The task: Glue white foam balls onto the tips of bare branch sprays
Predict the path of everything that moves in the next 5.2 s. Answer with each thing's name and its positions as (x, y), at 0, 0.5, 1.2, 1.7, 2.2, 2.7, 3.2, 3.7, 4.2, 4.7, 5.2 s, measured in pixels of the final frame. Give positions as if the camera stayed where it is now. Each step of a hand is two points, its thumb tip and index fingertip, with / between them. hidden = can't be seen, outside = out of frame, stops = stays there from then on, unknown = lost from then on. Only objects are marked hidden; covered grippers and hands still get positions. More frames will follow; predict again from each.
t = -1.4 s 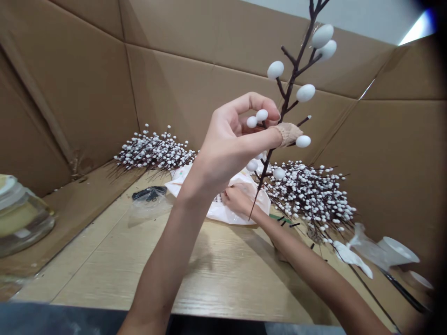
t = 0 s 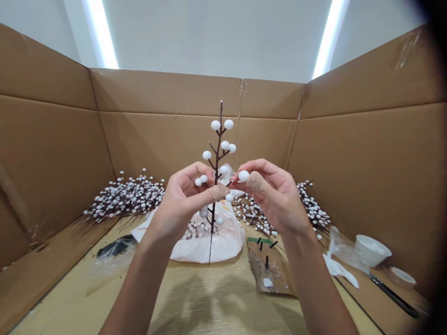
brown branch spray with white balls: (217, 169) (222, 171) (220, 174) (218, 175) (216, 175) (219, 173) (218, 176) (213, 175) (216, 175) (219, 173) (236, 175)
white foam ball: (243, 176) (240, 179) (233, 181) (229, 182) (226, 182) (231, 179) (228, 182) (223, 185) (227, 181) (229, 178) hidden
left hand: (231, 190)/(214, 185) (238, 192)/(218, 187) (236, 194)/(218, 187) (235, 193)/(216, 187) (233, 193)/(213, 186) (233, 187)/(216, 177) (233, 191)/(207, 175) (230, 187)/(197, 172) (228, 189)/(199, 171) (230, 185)/(204, 170) (236, 191)/(226, 177)
right hand: (248, 175)/(244, 170) (243, 179)/(241, 176) (235, 180)/(233, 178) (231, 182)/(231, 179) (228, 183)/(229, 181) (232, 179)/(231, 176) (230, 181)/(230, 177) (225, 185)/(224, 180) (227, 182)/(226, 178) (243, 170)/(233, 170) (239, 169)/(235, 169)

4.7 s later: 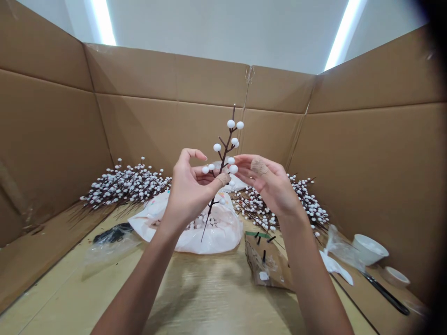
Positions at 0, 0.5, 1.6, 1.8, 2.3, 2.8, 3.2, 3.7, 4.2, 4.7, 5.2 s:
brown branch spray with white balls: (223, 164) (241, 167) (261, 171) (265, 172) (274, 170) (261, 183) (262, 182) (253, 177) (253, 180) (254, 180) (252, 186)
white foam ball: hidden hidden hidden hidden hidden (203, 199) (224, 165) (219, 161) (230, 164) stops
left hand: (234, 177)/(206, 160) (239, 184)/(230, 168) (193, 223)/(191, 221) (195, 223)/(195, 217) (197, 221)/(195, 218) (206, 196)/(211, 198) (223, 161)/(226, 163) (215, 161)/(226, 155) (225, 165)/(230, 160) stops
right hand: (250, 161)/(238, 161) (245, 160)/(241, 160) (261, 158)/(257, 156) (263, 159)/(259, 160) (272, 157)/(270, 159) (255, 170)/(252, 174) (254, 167)/(252, 171) (251, 165)/(246, 163) (245, 170)/(249, 173) (246, 168)/(249, 172) (242, 170)/(248, 177)

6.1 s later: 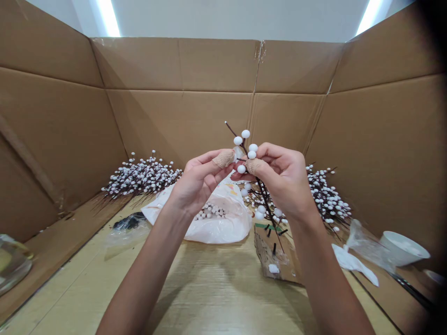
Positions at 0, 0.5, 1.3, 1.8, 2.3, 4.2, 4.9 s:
brown branch spray with white balls: (257, 179) (256, 180) (249, 180) (215, 181) (212, 179) (140, 220) (159, 218)
white foam ball: (234, 158) (233, 159) (230, 158) (200, 161) hidden hidden hidden
left hand: (231, 156)/(234, 152) (236, 159)/(233, 154) (228, 155)/(228, 147) (196, 136)/(211, 140) (204, 146)/(208, 144) (161, 180)/(160, 186) (179, 178)/(175, 183)
right hand: (245, 161)/(254, 169) (242, 162)/(249, 169) (237, 161)/(242, 167) (212, 172)/(211, 179) (211, 173)/(208, 174) unknown

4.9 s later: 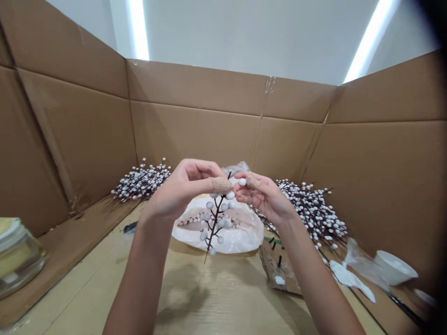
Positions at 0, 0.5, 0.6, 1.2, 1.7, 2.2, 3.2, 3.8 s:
brown branch spray with white balls: (217, 214) (245, 215) (245, 217) (243, 220) (239, 222) (237, 222) (239, 217) (214, 200)
white foam ball: (242, 181) (267, 172) (269, 173) (266, 183) (260, 184) (256, 184) (253, 181) (209, 149)
left hand: (232, 185)/(229, 189) (260, 194)/(256, 199) (262, 196)/(259, 199) (267, 205)/(264, 204) (259, 202)/(260, 204) (256, 199)/(258, 202) (258, 194)/(257, 197) (215, 160)/(217, 162)
right hand: (245, 179)/(237, 177) (273, 171)/(269, 169) (276, 172)/(270, 170) (271, 182)/(265, 178) (263, 181)/(259, 182) (260, 181)/(255, 182) (274, 169)/(258, 169) (213, 258)/(217, 267)

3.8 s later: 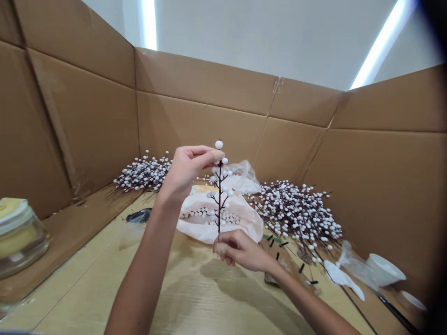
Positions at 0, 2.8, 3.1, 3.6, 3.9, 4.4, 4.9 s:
left hand: (225, 155)/(227, 157) (256, 197)/(256, 198) (258, 185)/(250, 189) (260, 186)/(245, 186) (263, 188)/(244, 185) (267, 187)/(252, 187) (264, 183)/(249, 186)

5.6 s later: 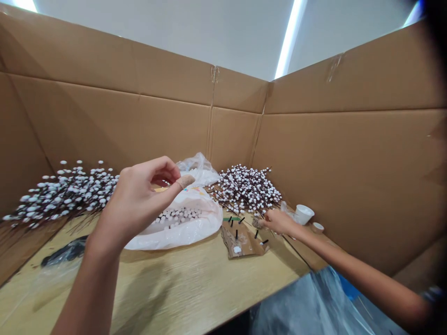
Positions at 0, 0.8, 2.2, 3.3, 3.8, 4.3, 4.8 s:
brown branch spray with white balls: hidden hidden (208, 160) (199, 199) (199, 207) stops
left hand: (194, 179)/(181, 185) (195, 181)/(182, 189) (211, 210)/(206, 198) (210, 247)/(207, 252) (209, 254)/(206, 261) stops
right hand: (261, 220)/(267, 224) (249, 166)/(250, 164) (222, 125)/(219, 125) (233, 186)/(230, 178) (194, 297)/(186, 298) (190, 284)/(194, 294) (190, 283)/(196, 294)

